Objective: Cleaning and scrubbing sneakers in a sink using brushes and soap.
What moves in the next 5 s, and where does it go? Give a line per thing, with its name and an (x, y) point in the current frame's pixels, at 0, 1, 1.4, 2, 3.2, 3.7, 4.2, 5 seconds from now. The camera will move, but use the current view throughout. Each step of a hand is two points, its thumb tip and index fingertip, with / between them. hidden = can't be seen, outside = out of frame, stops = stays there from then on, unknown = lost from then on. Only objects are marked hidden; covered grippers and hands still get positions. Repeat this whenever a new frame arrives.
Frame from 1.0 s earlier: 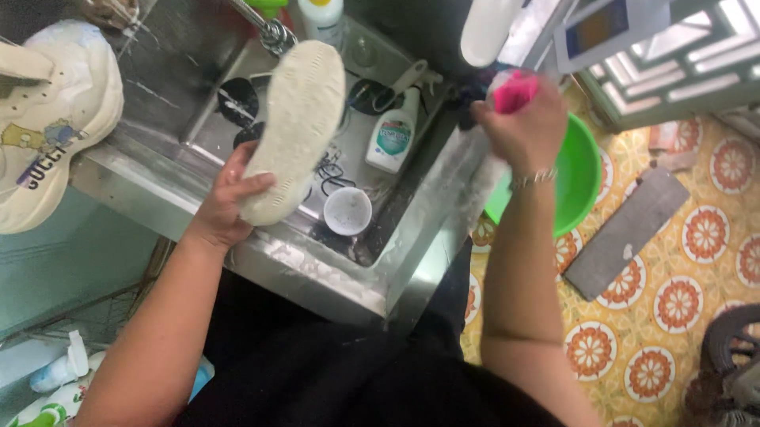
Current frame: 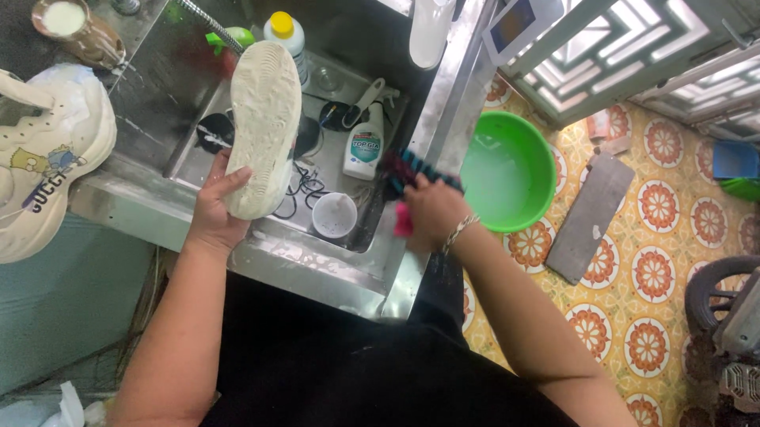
white sneaker with red and dark stripes: (262, 128) (166, 131) (184, 140) (284, 140) (282, 123) (281, 104) (284, 95) (310, 67)
pink scrub brush: (403, 218) (345, 253) (318, 269) (437, 148) (317, 132) (313, 121) (317, 112) (340, 89)
dark multicolored knitted cloth: (416, 173) (315, 205) (268, 220) (416, 125) (438, 136) stops
left hand: (248, 171)/(245, 147) (149, 168)/(158, 123) (164, 184)/(161, 143) (274, 181)/(265, 160) (278, 144)/(285, 136) (261, 115)/(276, 109) (263, 103)/(277, 106) (279, 98)/(286, 92)
right hand: (410, 243)/(413, 199) (195, 274)/(189, 253) (334, 289)/(291, 244) (437, 175)/(434, 128) (294, 124)/(296, 116) (297, 116)/(296, 105) (293, 104)/(296, 95) (322, 73)/(325, 65)

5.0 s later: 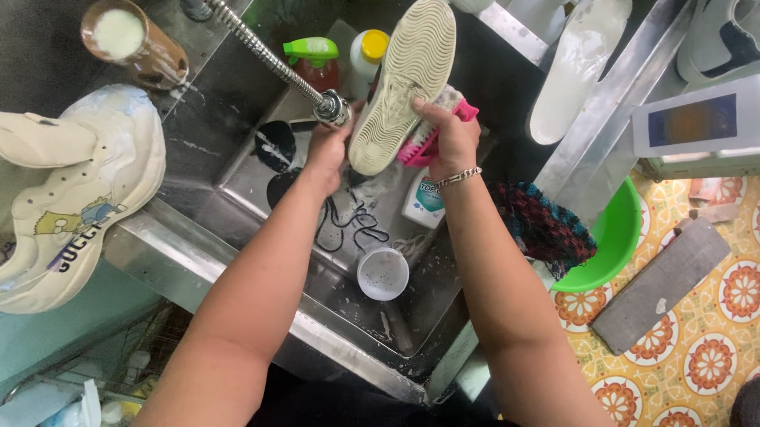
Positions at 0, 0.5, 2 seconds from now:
white sneaker with red and dark stripes: (403, 85) (402, 89) (455, 105)
pink scrub brush: (435, 128) (439, 129) (497, 130)
left hand: (354, 112)/(364, 102) (335, 86)/(351, 110) (240, 11)/outside
right hand: (418, 106)/(423, 91) (419, 109)/(427, 87) (491, 131)/(469, 108)

